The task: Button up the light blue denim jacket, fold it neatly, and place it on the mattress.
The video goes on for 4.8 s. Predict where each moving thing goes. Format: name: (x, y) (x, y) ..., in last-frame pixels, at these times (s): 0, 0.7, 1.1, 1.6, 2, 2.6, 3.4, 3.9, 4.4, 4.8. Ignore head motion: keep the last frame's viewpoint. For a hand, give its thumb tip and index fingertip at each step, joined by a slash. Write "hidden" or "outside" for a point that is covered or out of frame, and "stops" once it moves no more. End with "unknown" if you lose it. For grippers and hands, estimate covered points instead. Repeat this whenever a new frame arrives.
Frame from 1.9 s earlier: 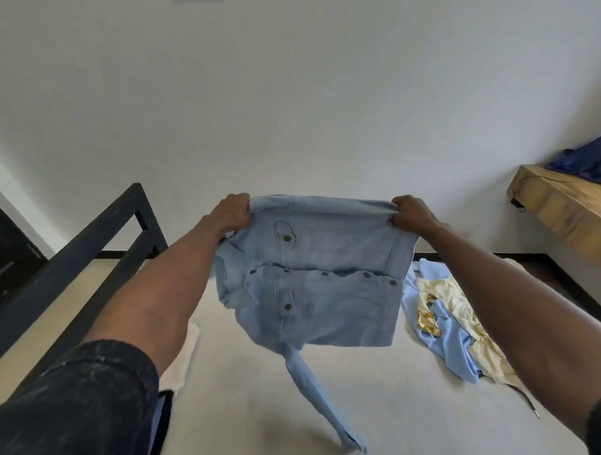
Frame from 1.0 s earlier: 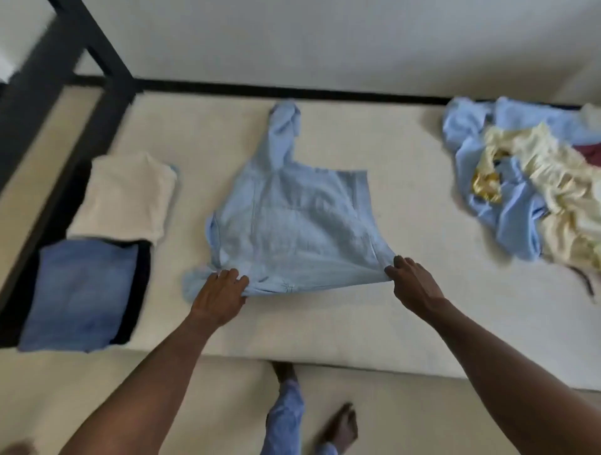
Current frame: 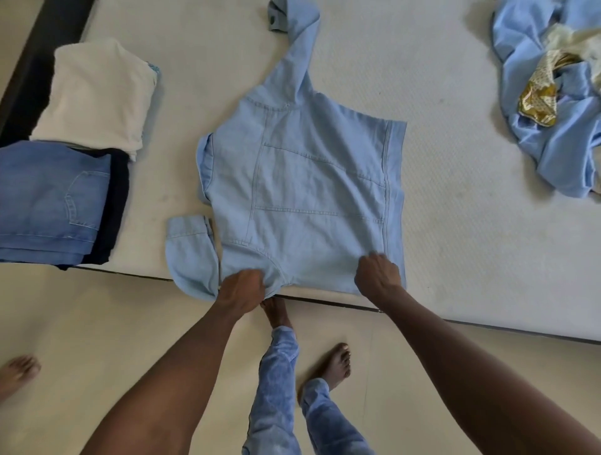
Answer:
light blue denim jacket: (302, 188) (302, 188) (302, 188) (303, 168) (312, 169) (306, 125) (307, 140) (308, 152) (303, 179) (302, 177)
left hand: (258, 282)/(256, 285) (260, 139)/(254, 153) (273, 88)/(263, 81) (289, 44)/(288, 49) (314, 33)/(308, 31) outside outside (292, 1)/(275, 10) (270, 37)/(267, 57) (261, 84)/(256, 93)
right hand: (369, 270)/(364, 265) (385, 172)/(385, 169) (392, 125)/(398, 123) (335, 88)/(354, 59) (329, 97)/(355, 44) (328, 96)/(354, 42) (328, 96)/(354, 42) (330, 98)/(355, 43) (329, 101)/(353, 47) (326, 103)/(335, 105)

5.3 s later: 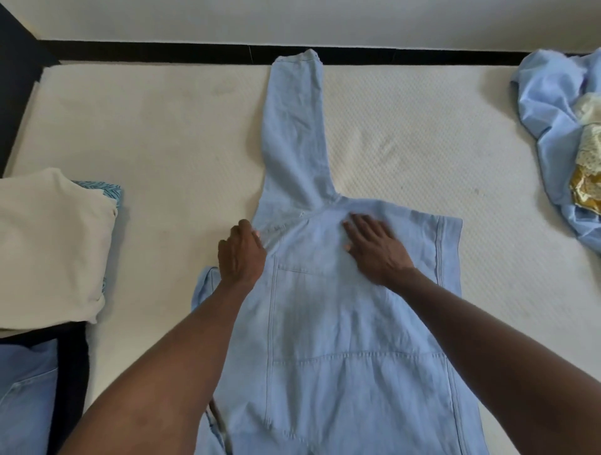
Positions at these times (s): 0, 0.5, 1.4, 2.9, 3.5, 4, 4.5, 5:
light blue denim jacket: (327, 314) (334, 324) (337, 362) (340, 358) (344, 366) (345, 361) (346, 381) (343, 324)
left hand: (251, 235)/(245, 235) (280, 346)/(265, 315) outside outside outside outside outside (222, 359)/(235, 343)
right hand: (351, 241)/(352, 217) (399, 341)/(423, 312) outside outside outside outside outside (518, 388)/(502, 378)

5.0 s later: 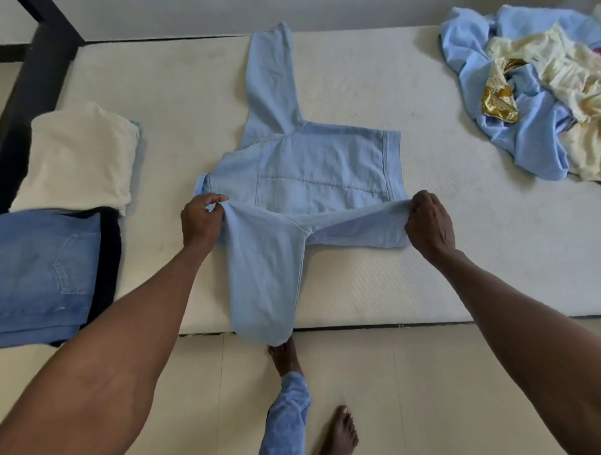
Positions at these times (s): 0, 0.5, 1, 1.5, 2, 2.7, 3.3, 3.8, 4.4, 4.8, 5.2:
light blue denim jacket: (305, 192) (299, 185) (296, 186) (302, 195) (299, 190) (301, 180) (299, 185) (298, 189) (301, 191) (300, 191) (302, 196)
left hand: (217, 208)/(226, 200) (223, 202)/(231, 198) (224, 207)/(221, 219) (246, 228)/(244, 238) (245, 244)/(237, 239) (239, 192)/(230, 203) (215, 241)/(207, 239) (232, 219)/(224, 221) (224, 212)/(217, 220) (216, 218)/(217, 228) (216, 237)/(214, 242)
right hand: (425, 213)/(415, 210) (402, 203)/(401, 215) (402, 190)/(406, 210) (426, 231)/(425, 231) (288, 258)/(285, 261) (312, 197)/(317, 190) (327, 238)/(337, 238) (386, 223)/(397, 225) (399, 217)/(423, 202) (397, 232)/(396, 229) (398, 232)/(406, 242)

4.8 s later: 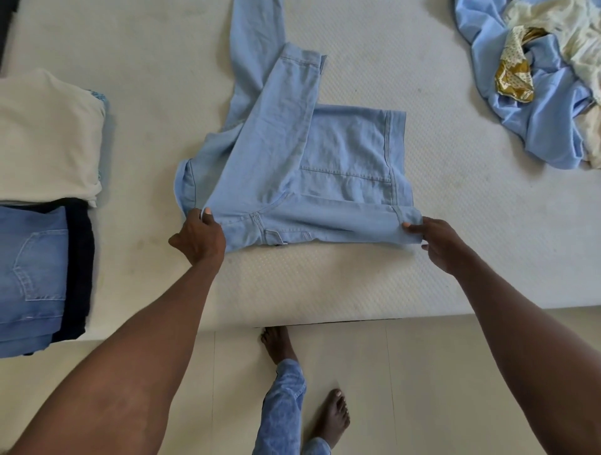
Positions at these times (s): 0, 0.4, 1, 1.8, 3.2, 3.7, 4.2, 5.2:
left hand: (201, 210)/(204, 221) (203, 232)/(200, 237) (208, 234)/(205, 237) (256, 206)/(254, 212) (233, 194)/(219, 171) (249, 217)/(253, 209) (239, 211)/(237, 186) (252, 191)/(250, 200)
right hand: (401, 226)/(399, 222) (402, 225)/(409, 235) (419, 245)/(435, 236) (379, 221)/(373, 226) (261, 215)/(271, 211) (261, 289)/(249, 255) (270, 273)/(256, 262) (333, 227)/(344, 217)

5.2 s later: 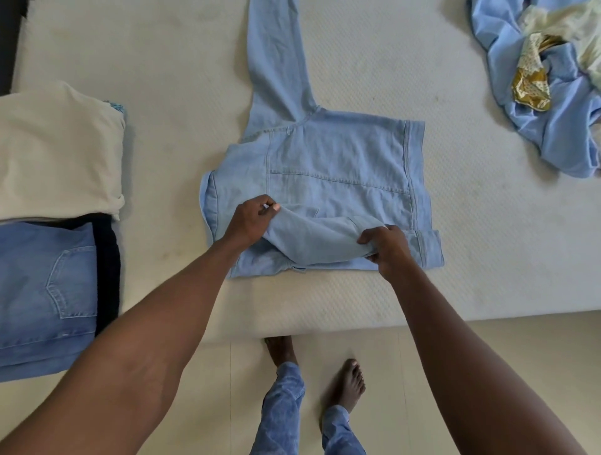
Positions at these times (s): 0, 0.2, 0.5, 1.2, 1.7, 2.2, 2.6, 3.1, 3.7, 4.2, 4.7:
light blue denim jacket: (317, 192) (317, 192) (319, 192) (317, 194) (317, 194) (317, 194) (327, 194) (324, 201) (315, 217) stops
left hand: (277, 205)/(274, 213) (287, 203)/(280, 208) (301, 226)/(290, 203) (321, 243)/(306, 213) (322, 247)/(299, 215) (289, 173)/(296, 167) (305, 112)/(318, 100) (301, 112)/(299, 114) (284, 247)/(296, 240) (288, 249)/(298, 233) (242, 220)/(247, 216)
right hand: (360, 241)/(369, 230) (363, 239)/(369, 237) (385, 246)/(392, 231) (404, 245)/(413, 215) (365, 249)/(384, 224) (384, 188)/(370, 174) (412, 130)/(406, 114) (433, 133)/(426, 132) (415, 230)/(411, 225) (392, 231)/(378, 213) (293, 144)/(302, 146)

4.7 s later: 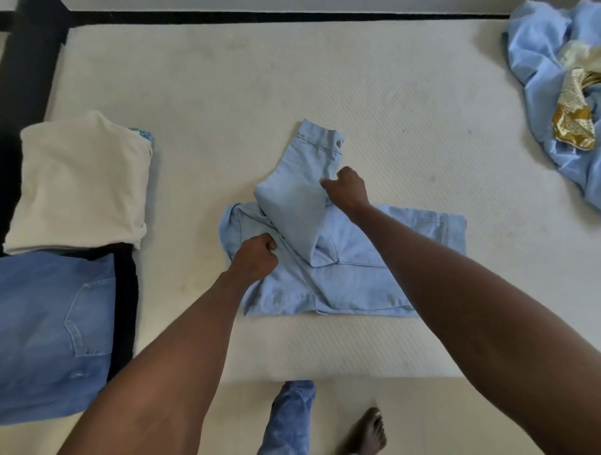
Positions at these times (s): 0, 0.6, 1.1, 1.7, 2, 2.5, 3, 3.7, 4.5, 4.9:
light blue denim jacket: (338, 258) (339, 259) (344, 253) (346, 252) (345, 251) (345, 249) (345, 251) (338, 250) (345, 274) (346, 259)
left hand: (265, 255)/(271, 251) (235, 232)/(219, 225) (231, 200)/(226, 209) (224, 190)/(232, 189) (240, 212)/(233, 223) (242, 201)/(246, 198) (227, 207)/(230, 210) (254, 160)/(258, 186) (237, 324)/(242, 316) (284, 235)/(271, 218)
right hand: (323, 181)/(331, 183) (327, 169)/(342, 156) (233, 239)/(251, 249) (239, 255)/(239, 259) (226, 268)/(224, 266) (233, 260)/(238, 260) (257, 256)/(252, 263) (311, 159)/(313, 153) (317, 324)/(313, 322) (317, 257)/(324, 270)

